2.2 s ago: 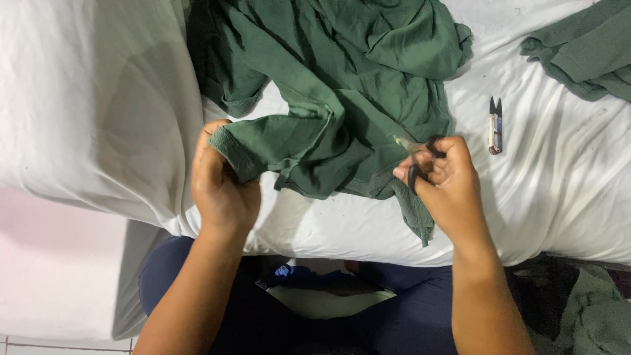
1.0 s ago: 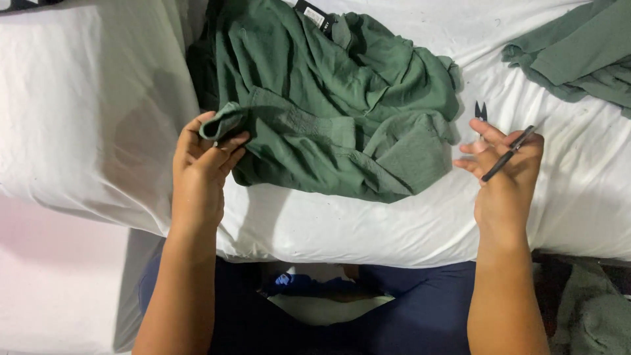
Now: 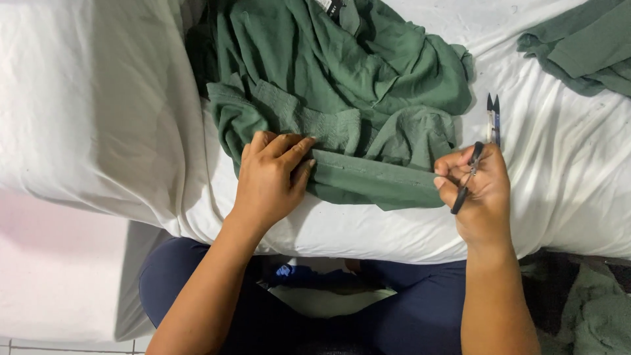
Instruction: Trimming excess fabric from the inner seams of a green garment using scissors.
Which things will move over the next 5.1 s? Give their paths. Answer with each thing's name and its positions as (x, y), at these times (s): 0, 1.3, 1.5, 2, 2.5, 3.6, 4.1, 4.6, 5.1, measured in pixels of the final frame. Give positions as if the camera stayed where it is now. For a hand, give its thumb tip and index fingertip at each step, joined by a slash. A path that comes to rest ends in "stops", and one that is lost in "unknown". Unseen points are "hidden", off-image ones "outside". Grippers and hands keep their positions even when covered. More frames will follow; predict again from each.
black-handled scissors: (468, 177) (389, 215) (395, 213) (383, 201) (373, 198) (394, 194) (401, 182) (401, 192) (426, 177)
left hand: (312, 162)/(315, 139) (344, 193)/(352, 198) (344, 194)/(353, 199) (333, 182)/(342, 191) (336, 186)/(351, 187) (333, 188)/(346, 187) (327, 178)/(346, 183) (336, 193)/(350, 187) (331, 188)/(349, 179)
right hand: (437, 177)/(463, 161) (350, 206)/(383, 202) (359, 202)/(391, 198) (365, 208)/(398, 195) (363, 209)/(393, 195) (389, 189)/(410, 193) (375, 206)/(410, 149) (357, 196)/(388, 178) (390, 176)/(412, 171)

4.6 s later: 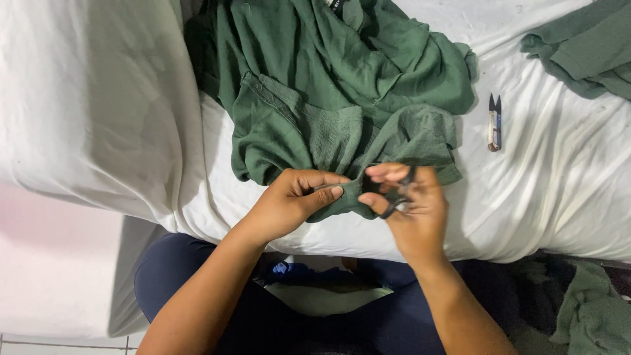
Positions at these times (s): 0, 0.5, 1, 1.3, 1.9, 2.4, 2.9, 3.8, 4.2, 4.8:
black-handled scissors: (402, 191) (427, 177) (436, 171) (451, 168) (487, 157) (497, 156) (477, 158) (398, 182) (436, 165) (437, 156)
left hand: (336, 192)/(351, 186) (332, 186)/(350, 177) (336, 199)/(343, 182) (322, 198)/(329, 183) (302, 189)/(297, 168) (300, 171)/(291, 176) (291, 163)/(289, 183) (321, 186)/(329, 178) (290, 170)/(285, 157) (282, 159)/(269, 150)
right hand: (357, 194)/(389, 178) (391, 176)/(413, 170) (394, 180)/(420, 167) (406, 179)/(431, 166) (439, 169)/(461, 158) (452, 167)/(472, 159) (441, 163)/(464, 159) (367, 188)/(389, 175) (404, 162)/(429, 156) (408, 152)/(434, 149)

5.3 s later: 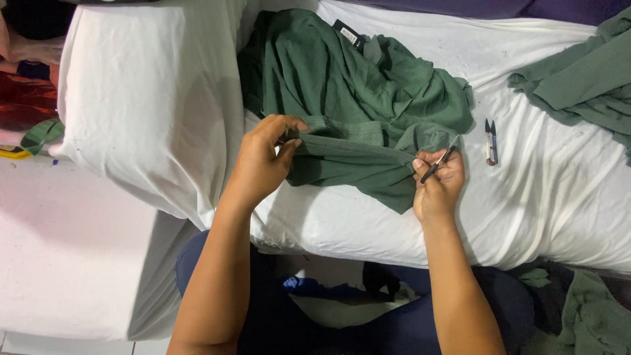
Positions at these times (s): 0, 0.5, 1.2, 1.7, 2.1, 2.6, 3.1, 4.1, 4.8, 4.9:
green garment with a black tag: (355, 115) (353, 113) (356, 111) (361, 105) (362, 105) (364, 103) stops
black-handled scissors: (440, 162) (434, 149) (422, 142) (378, 154) (386, 152) (381, 163) (377, 173) (370, 183) (359, 184) (362, 182)
left hand: (296, 143)/(303, 129) (299, 133)/(296, 127) (306, 142)/(318, 139) (335, 159)/(342, 154) (342, 158)/(340, 162) (335, 156)/(342, 156) (345, 156)/(350, 155) (339, 156)/(346, 159) stops
right hand: (417, 159)/(439, 157) (410, 150)/(432, 148) (403, 150)/(422, 143) (362, 171)/(378, 158) (368, 165)/(381, 155) (364, 180)/(377, 176) (360, 187)/(375, 179) (358, 198)/(370, 198) (349, 197)/(361, 204) (350, 196)/(361, 205)

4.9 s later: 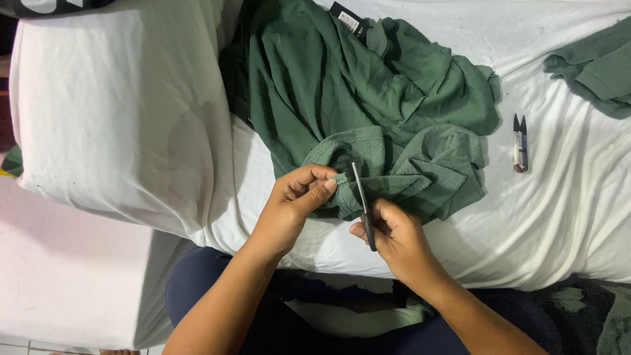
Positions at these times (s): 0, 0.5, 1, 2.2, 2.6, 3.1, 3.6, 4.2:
black-handled scissors: (364, 205) (373, 221) (364, 226) (396, 210) (393, 199) (379, 215) stops
left hand: (335, 182)/(342, 182) (342, 190)/(344, 190) (347, 193)/(349, 195) (347, 196)/(353, 194) (356, 201)/(361, 205) (340, 191)/(347, 197) (342, 191)/(349, 195) (348, 194)/(351, 191)
right hand: (350, 224)/(363, 232) (361, 239)/(366, 246) (353, 241)/(363, 245) (369, 211)/(393, 202) (371, 208)/(392, 198) (378, 224)/(401, 219) stops

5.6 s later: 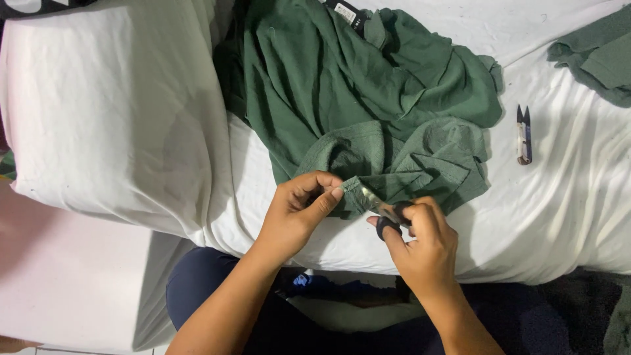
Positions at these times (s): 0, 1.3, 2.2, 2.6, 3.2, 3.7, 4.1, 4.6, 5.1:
black-handled scissors: (385, 210) (380, 209) (450, 202) (461, 196) (456, 188) (404, 223) (399, 200) (380, 216) (400, 206)
left hand: (339, 189)/(343, 195) (336, 184)/(337, 200) (349, 208)/(351, 192) (349, 215)/(355, 195) (348, 201)/(354, 204) (349, 194)/(356, 199) (358, 197)/(367, 197) (345, 192)/(346, 180) (357, 200)/(355, 182)
right hand: (376, 219)/(403, 219) (377, 212)/(405, 217) (411, 206)/(436, 196) (423, 201)/(445, 191) (425, 194)/(448, 189) (371, 221)/(405, 208) (370, 209)/(392, 197) (366, 228)/(395, 224) (374, 207)/(399, 199)

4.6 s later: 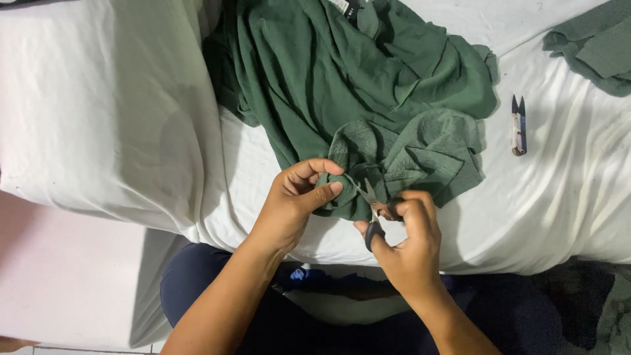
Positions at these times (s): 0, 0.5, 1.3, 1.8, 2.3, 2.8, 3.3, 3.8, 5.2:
black-handled scissors: (375, 209) (395, 199) (407, 194) (413, 190) (398, 197) (363, 230) (363, 228) (370, 221) (413, 206)
left hand: (339, 186)/(340, 174) (352, 193)/(350, 176) (364, 196)/(363, 194) (354, 189)/(357, 196) (346, 183)/(350, 190) (332, 178)/(338, 185) (331, 178)/(336, 187) (343, 187)/(349, 195) (340, 183)/(344, 184)
right hand: (361, 221)/(390, 217) (369, 200)/(394, 192) (378, 199)/(399, 191) (383, 197)/(402, 190) (370, 206)/(390, 199) (359, 252)/(369, 264) (358, 245)/(364, 265) (368, 235)/(367, 260) (385, 221)/(391, 220)

